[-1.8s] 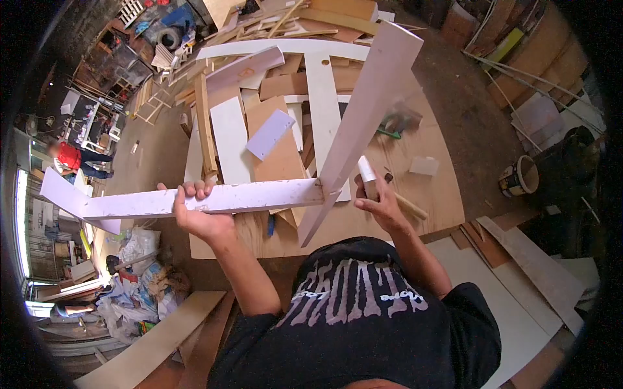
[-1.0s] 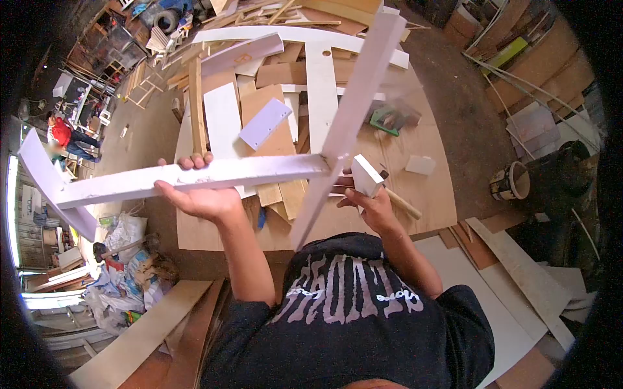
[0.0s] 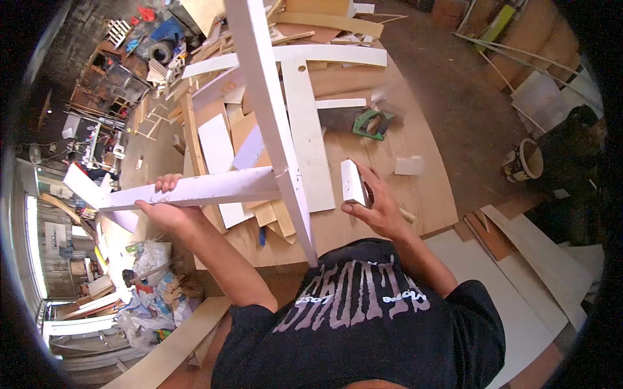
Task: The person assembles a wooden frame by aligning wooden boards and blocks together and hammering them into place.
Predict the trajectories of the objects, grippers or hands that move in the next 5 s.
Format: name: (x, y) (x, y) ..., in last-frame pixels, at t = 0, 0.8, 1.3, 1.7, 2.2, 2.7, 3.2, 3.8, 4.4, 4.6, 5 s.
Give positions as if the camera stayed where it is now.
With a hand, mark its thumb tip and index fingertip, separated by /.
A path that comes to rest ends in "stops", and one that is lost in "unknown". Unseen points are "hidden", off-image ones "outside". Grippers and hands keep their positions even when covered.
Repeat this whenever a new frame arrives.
white I-shaped wooden frame: (175, 193) (185, 203) (164, 180) (168, 156) (177, 114) (187, 107) (216, 82) (161, 183) (138, 251) (137, 252) (140, 242)
small white wooden block: (353, 183) (379, 159) (345, 179) hidden hidden hidden hidden (349, 180) (315, 196) (290, 208) (295, 208)
left hand: (135, 202)/(154, 188) (137, 211)/(159, 194) (116, 191)/(129, 170) (125, 153)/(145, 123) (151, 123)/(170, 88) (160, 115)/(187, 83) (221, 91)/(225, 68) (143, 194)/(149, 159) (132, 255)/(129, 236) (132, 255)/(130, 237) (136, 248)/(139, 228)
right hand: (342, 209)/(354, 161) (380, 191)/(371, 143) (337, 203)/(340, 158) (319, 210)/(324, 176) (332, 193)/(332, 174) (340, 187)/(338, 165) (345, 191)/(344, 166) (339, 192)/(346, 170) (305, 206)/(311, 186) (289, 220)/(294, 199) (294, 216)/(297, 197)

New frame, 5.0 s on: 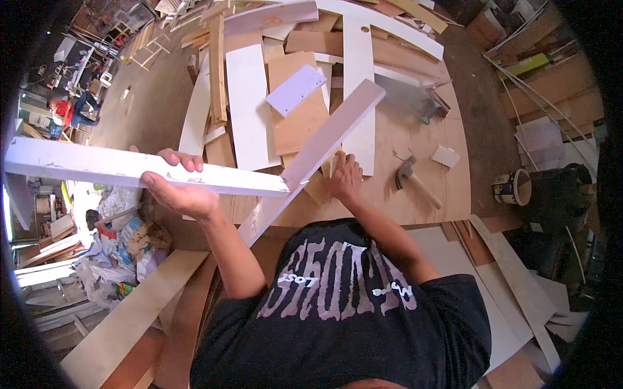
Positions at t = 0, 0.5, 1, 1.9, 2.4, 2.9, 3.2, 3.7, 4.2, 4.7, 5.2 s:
white I-shaped wooden frame: (146, 170) (141, 154) (157, 130) (152, 132) (156, 140) (174, 121) (171, 121) (159, 132) (179, 123) (256, 80) (288, 72)
small white wooden block: (333, 165) (331, 153) hidden hidden hidden (324, 167) (325, 163) (318, 161) (322, 163) hidden hidden
left hand: (140, 178)/(145, 147) (140, 155)/(127, 132) (161, 135)/(151, 110) (156, 137)/(150, 112) (161, 144)/(155, 119) (195, 125)/(180, 104) (192, 124)/(173, 105) (176, 137)/(161, 111) (205, 126)/(183, 106) (288, 93)/(278, 93) (320, 93)/(301, 90)
right hand: (329, 174)/(339, 154) (328, 156)/(337, 138) (311, 161)/(313, 145) (318, 165)/(309, 153) (319, 166)/(307, 157) (327, 171)/(325, 157) (320, 174)/(326, 151) (313, 166)/(319, 162) (320, 170)/(326, 156) (361, 173)/(366, 159) (414, 167)/(416, 159)

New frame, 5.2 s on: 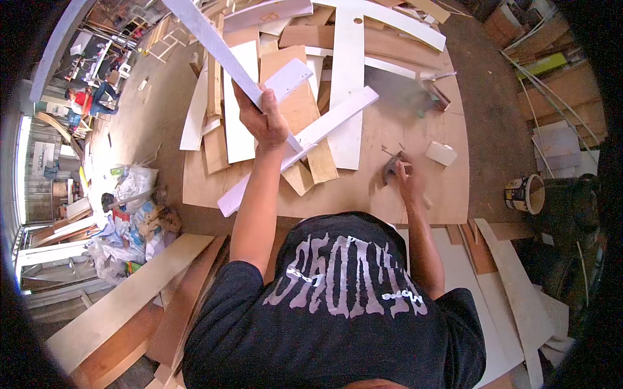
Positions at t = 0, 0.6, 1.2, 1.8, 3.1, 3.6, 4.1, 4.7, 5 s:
white I-shaped wooden frame: (238, 73) (228, 73) (214, 84) (217, 83) (225, 76) (217, 89) (205, 90) (222, 76) (227, 77)
claw hammer with wooden handle: (394, 170) (394, 170) (394, 170) (404, 176) (315, 145) (316, 146) (321, 142) (329, 136) (331, 136)
left hand: (267, 90)/(255, 87) (265, 95)/(253, 92) (250, 109)/(249, 99) (252, 112)/(249, 99) (249, 106)/(248, 96) (244, 111)/(240, 98) (239, 107)/(237, 104) (248, 92)/(240, 89) (251, 87)/(242, 84)
right hand: (399, 162)/(402, 155) (407, 159)/(410, 154) (410, 160)/(411, 155) (404, 185)/(411, 175) (313, 151)/(321, 148) (312, 150)/(323, 154) (316, 146)/(328, 152) (324, 139)/(334, 144) (326, 139)/(336, 144)

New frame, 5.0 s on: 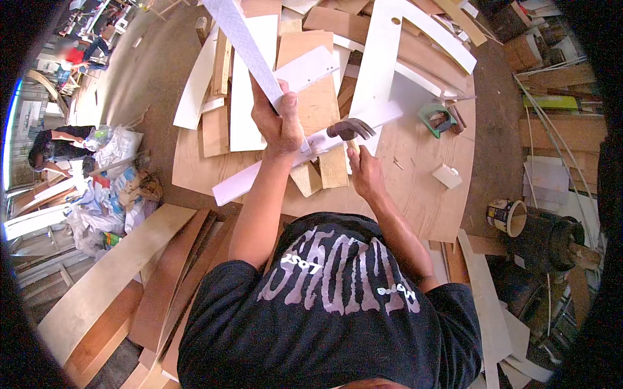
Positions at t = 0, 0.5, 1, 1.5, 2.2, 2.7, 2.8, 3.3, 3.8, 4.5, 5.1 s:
white I-shaped wooden frame: (260, 70) (271, 66) (252, 68) (238, 70) (222, 75) (191, 98) (185, 99) (194, 91) (178, 99) (126, 176) (113, 155)
claw hammer with wooden handle: (352, 146) (355, 144) (340, 137) (341, 130) (348, 134) (351, 147) (351, 151) (356, 170) (384, 190) stops
left hand: (292, 92)/(277, 81) (301, 92)/(285, 79) (293, 92)/(275, 83) (284, 97)/(270, 85) (267, 98)/(262, 90) (245, 127)/(246, 113) (239, 129)/(242, 114) (242, 134)/(245, 112) (224, 132)/(237, 113) (133, 180)/(134, 156) (93, 166)/(113, 133)
right hand: (349, 150)/(355, 154) (350, 147)/(356, 152) (339, 141)/(347, 145) (339, 134)/(350, 142) (346, 138)/(356, 150) (350, 150)/(359, 162) (350, 153)/(358, 165) (357, 171)/(358, 179) (382, 189)/(390, 190) (308, 174)/(313, 152) (299, 174)/(317, 151)

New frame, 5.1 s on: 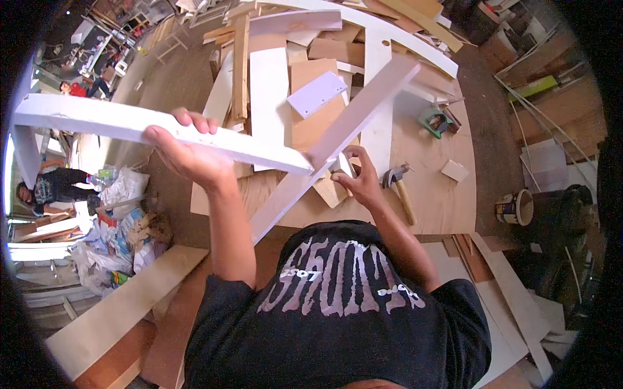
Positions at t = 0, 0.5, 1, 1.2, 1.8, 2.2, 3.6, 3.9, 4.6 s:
white I-shaped wooden frame: (165, 128) (149, 18) (118, 38) (119, 44) (124, 48) (136, 46) (212, 42) (220, 40) (248, 62)
small white wooden block: (343, 166) (366, 119) (391, 129) (394, 131) (395, 129) (389, 131) (330, 157) (329, 155) hidden
right hand: (332, 175)/(345, 153) (361, 143)/(373, 99) (386, 174)/(413, 110) (388, 177)/(412, 113) (389, 168)/(413, 110) (375, 162)/(403, 112) (325, 162)/(332, 147) (323, 159)/(331, 143) (327, 162)/(332, 150)

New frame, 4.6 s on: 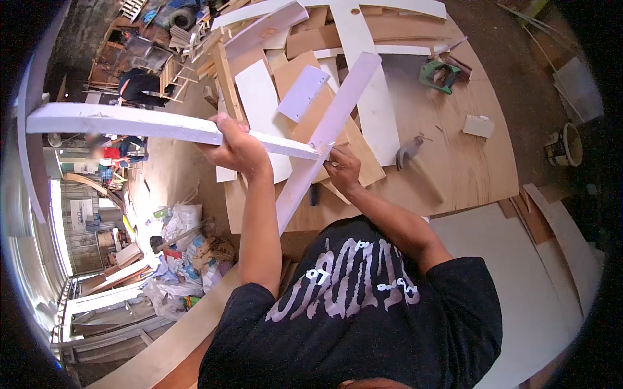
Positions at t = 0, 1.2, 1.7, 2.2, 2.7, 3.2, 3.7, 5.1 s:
white I-shaped wooden frame: (180, 127) (202, 134) (208, 135) (208, 146) (209, 142) (210, 128) (212, 119) (207, 128)
claw hammer with wooden handle: (418, 166) (418, 166) (418, 166) (418, 166) (418, 166) (418, 166) (418, 166) (343, 130)
left hand: (220, 117)/(217, 122) (254, 128)/(253, 132) (260, 130)/(251, 132) (262, 133)/(259, 138) (266, 131)/(260, 136) (268, 122)/(260, 126) (268, 118)/(250, 119) (265, 120)/(256, 124)
right hand: (325, 161)/(325, 148) (324, 160)/(325, 149) (331, 162)/(332, 154) (334, 165)/(337, 156) (340, 166)/(339, 158) (341, 163)/(341, 155) (342, 164)/(339, 155) (346, 136)/(357, 135)

